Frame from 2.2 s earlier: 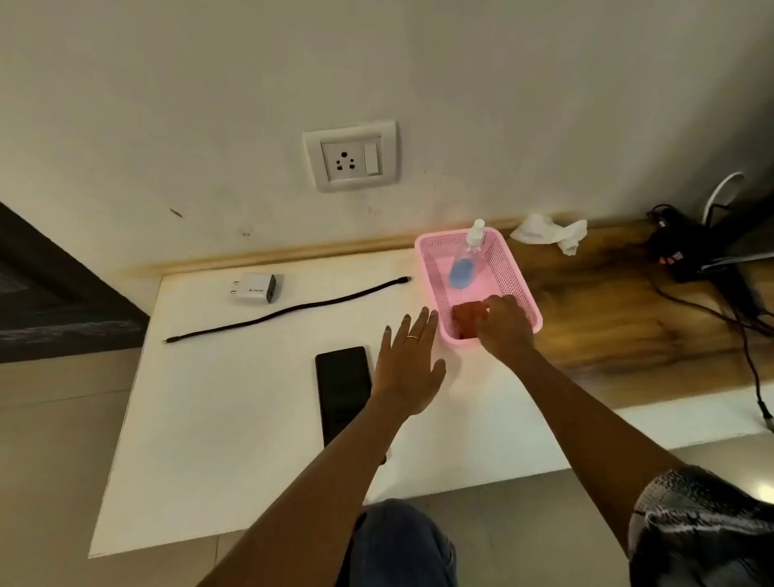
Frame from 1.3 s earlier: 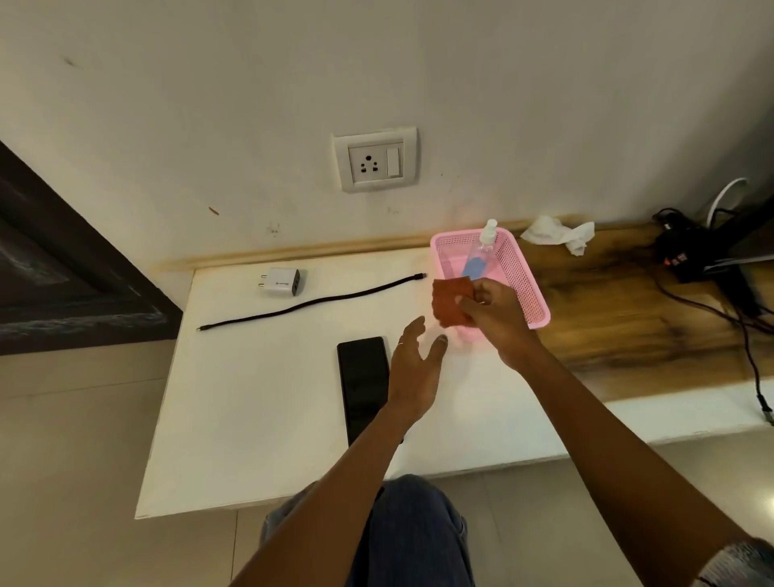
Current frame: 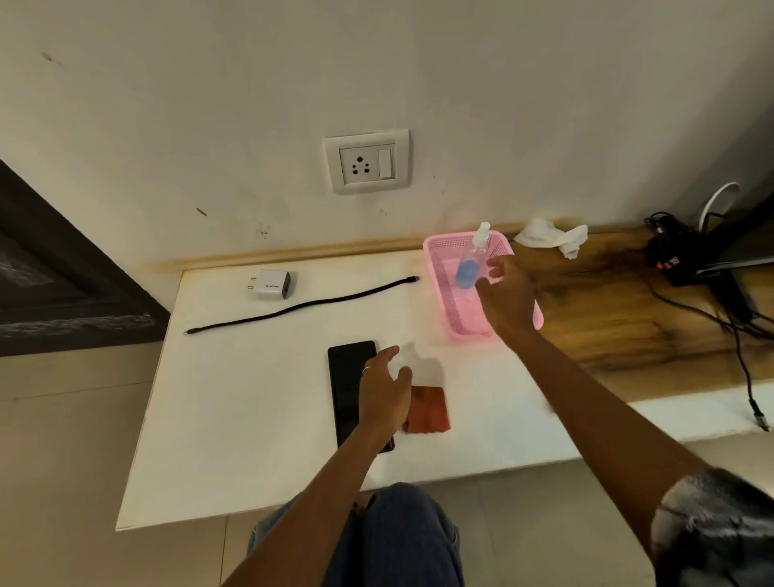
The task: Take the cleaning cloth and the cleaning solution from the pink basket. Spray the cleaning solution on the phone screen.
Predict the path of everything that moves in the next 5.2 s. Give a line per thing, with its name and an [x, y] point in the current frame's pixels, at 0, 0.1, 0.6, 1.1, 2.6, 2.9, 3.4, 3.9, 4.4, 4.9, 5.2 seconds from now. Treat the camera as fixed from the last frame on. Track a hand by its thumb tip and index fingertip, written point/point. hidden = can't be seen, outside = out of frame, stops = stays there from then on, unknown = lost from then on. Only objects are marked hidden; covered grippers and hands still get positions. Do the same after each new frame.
clear spray bottle with blue liquid: [473, 257] [473, 257] [474, 257] [455, 287] [382, 481] [413, 578] outside outside outside outside outside
black smartphone: [357, 398] [357, 398] [357, 398] [357, 398] [284, 432] [279, 475] [254, 561] [236, 572] [216, 546] [200, 515] [201, 504]
left hand: [404, 364]/[397, 343] [399, 361]/[394, 340] [352, 373]/[352, 354] [328, 387]/[338, 389] [232, 409]/[307, 407] [210, 450]/[301, 414] [182, 499]/[284, 502] [162, 513]/[268, 507] [138, 507]/[258, 469] [125, 480]/[236, 446] [132, 472]/[238, 434]
right hand: [478, 272]/[488, 261] [470, 262]/[490, 245] [463, 250]/[488, 237] [444, 282]/[473, 262] [382, 447]/[390, 373] [399, 517]/[409, 415] outside outside outside/[326, 534] outside outside/[353, 539]

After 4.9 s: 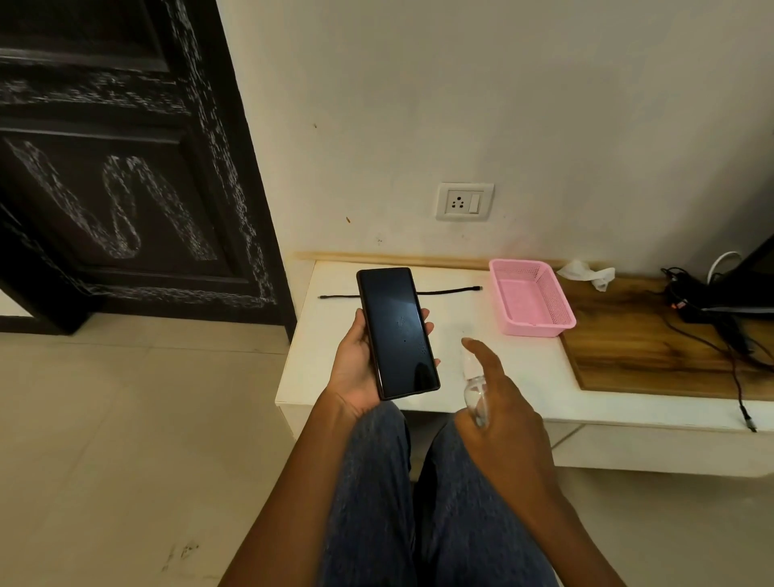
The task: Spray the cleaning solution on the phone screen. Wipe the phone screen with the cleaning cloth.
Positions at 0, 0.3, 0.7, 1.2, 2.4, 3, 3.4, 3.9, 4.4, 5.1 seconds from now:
orange cleaning cloth: [477, 366] [477, 366] [477, 366] [477, 366] [478, 366] [486, 352] [494, 345] [464, 324] [452, 324] [459, 325]
clear spray bottle with blue liquid: [479, 407] [489, 385] [480, 348] [456, 325] [453, 329] [453, 329] [453, 329] hidden hidden hidden
black smartphone: [398, 333] [394, 333] [401, 337] [407, 346] [411, 353] [408, 367] [425, 387] [438, 388] [439, 386] [446, 384]
left hand: [365, 311]/[413, 310] [364, 312]/[409, 309] [376, 312]/[418, 314] [389, 320]/[426, 328] [392, 328]/[431, 334] [387, 334]/[431, 344] [395, 351]/[450, 363] [398, 349]/[455, 367] [402, 345]/[457, 365] [405, 342]/[462, 364]
right hand: [455, 405]/[464, 338] [458, 383]/[490, 322] [467, 336]/[481, 327] [445, 321]/[461, 313] [477, 370]/[490, 364] [484, 351]/[495, 343] [492, 337]/[500, 332] [466, 328]/[461, 308] [467, 349]/[455, 313] [473, 356]/[464, 315]

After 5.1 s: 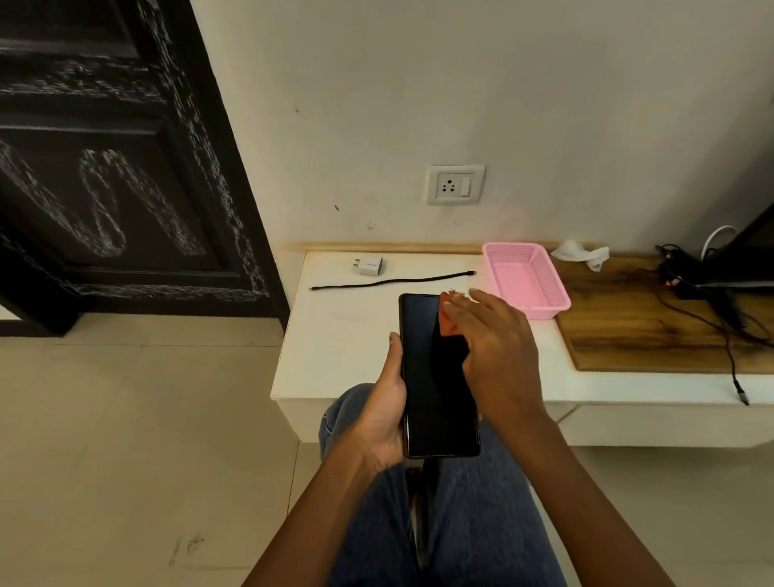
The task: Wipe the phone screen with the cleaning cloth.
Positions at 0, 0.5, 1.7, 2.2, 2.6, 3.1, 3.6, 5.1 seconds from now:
orange cleaning cloth: [450, 316] [437, 328] [443, 321] [425, 321] [428, 322] [435, 322] [420, 338] [438, 346]
left hand: [396, 335]/[455, 354] [394, 333]/[450, 348] [408, 331]/[461, 350] [415, 334]/[466, 348] [415, 334]/[467, 348] [420, 331]/[470, 347] [416, 327]/[464, 342] [391, 327]/[451, 347]
right hand: [465, 345]/[456, 305] [453, 345]/[442, 314] [455, 357]/[448, 311] [448, 354]/[428, 314] [440, 336]/[431, 311] [445, 334]/[435, 307] [431, 416]/[432, 377] [461, 362]/[437, 330]

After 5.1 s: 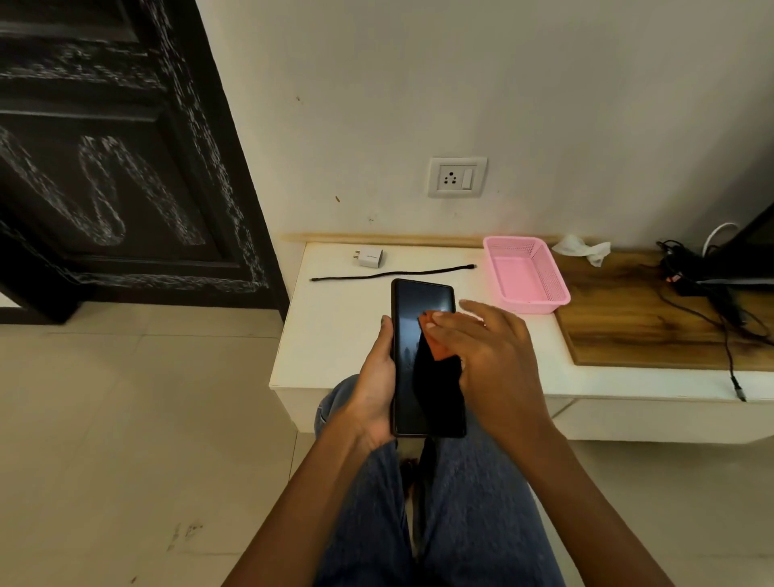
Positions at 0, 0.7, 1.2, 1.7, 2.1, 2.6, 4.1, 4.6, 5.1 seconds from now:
orange cleaning cloth: [437, 336] [441, 335] [445, 321] [444, 322] [444, 333] [441, 367] [422, 368] [419, 379] [416, 360]
black smartphone: [427, 358] [415, 355] [421, 356] [420, 355] [420, 355] [412, 357] [403, 352] [403, 352] [411, 354]
left hand: [389, 317]/[449, 338] [377, 315]/[429, 329] [379, 316]/[440, 332] [378, 317]/[437, 329] [379, 317]/[437, 332] [371, 322]/[432, 337] [358, 316]/[430, 332] [359, 317]/[432, 334] [376, 317]/[438, 340]
right hand: [459, 353]/[436, 320] [456, 361]/[443, 322] [457, 359]/[452, 308] [460, 355]/[450, 310] [459, 363]/[449, 323] [456, 397]/[446, 356] [434, 390]/[416, 355] [436, 391]/[414, 362] [429, 371]/[412, 346]

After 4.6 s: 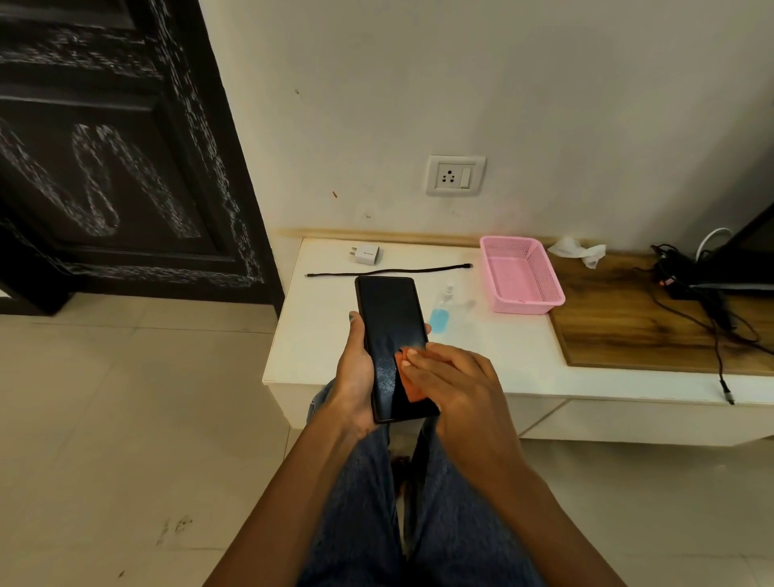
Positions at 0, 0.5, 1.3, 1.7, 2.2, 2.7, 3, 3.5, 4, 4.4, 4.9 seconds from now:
orange cleaning cloth: [412, 376] [410, 357] [412, 355] [406, 359] [398, 382] [395, 370] [400, 378] [415, 360] [425, 375] [428, 386] [421, 392]
black smartphone: [397, 349] [405, 351] [421, 355] [416, 349] [399, 347] [403, 350] [397, 345] [395, 339] [386, 338] [383, 337] [374, 337]
left hand: [354, 313]/[427, 331] [370, 314]/[432, 337] [390, 316]/[445, 340] [379, 313]/[434, 335] [362, 312]/[422, 331] [366, 312]/[430, 334] [362, 307]/[428, 327] [355, 301]/[424, 322] [342, 304]/[413, 315] [341, 302]/[408, 308] [329, 305]/[400, 311]
right hand: [430, 388]/[408, 359] [422, 368]/[406, 343] [497, 412]/[507, 377] [392, 399]/[380, 381] [412, 402]/[385, 371] [412, 386]/[388, 356] [425, 395]/[393, 362] [433, 390]/[409, 345] [444, 400]/[423, 359] [436, 403]/[417, 370] [431, 398]/[417, 372]

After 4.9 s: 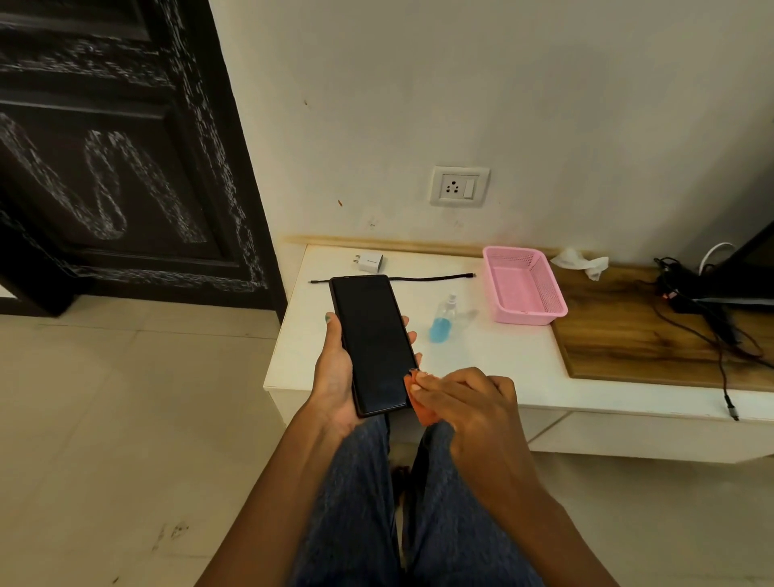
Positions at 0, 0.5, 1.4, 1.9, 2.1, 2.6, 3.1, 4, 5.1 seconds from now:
orange cleaning cloth: [422, 401] [403, 413] [387, 412] [382, 424] [397, 407] [381, 412] [415, 416] [438, 340] [427, 381]
black smartphone: [376, 345] [382, 346] [389, 345] [379, 346] [381, 342] [388, 347] [382, 347] [407, 368] [416, 385]
left hand: [333, 312]/[403, 320] [336, 314]/[405, 321] [349, 311]/[413, 323] [338, 312]/[400, 320] [338, 309]/[409, 320] [346, 317]/[411, 329] [336, 317]/[406, 323] [371, 326]/[431, 344] [380, 341]/[445, 363]
right hand: [432, 407]/[418, 381] [416, 414]/[395, 396] [398, 409]/[375, 395] [398, 422]/[369, 403] [418, 410]/[387, 388] [383, 412]/[366, 395] [421, 413]/[400, 396] [448, 362]/[440, 322] [417, 353]/[411, 337]

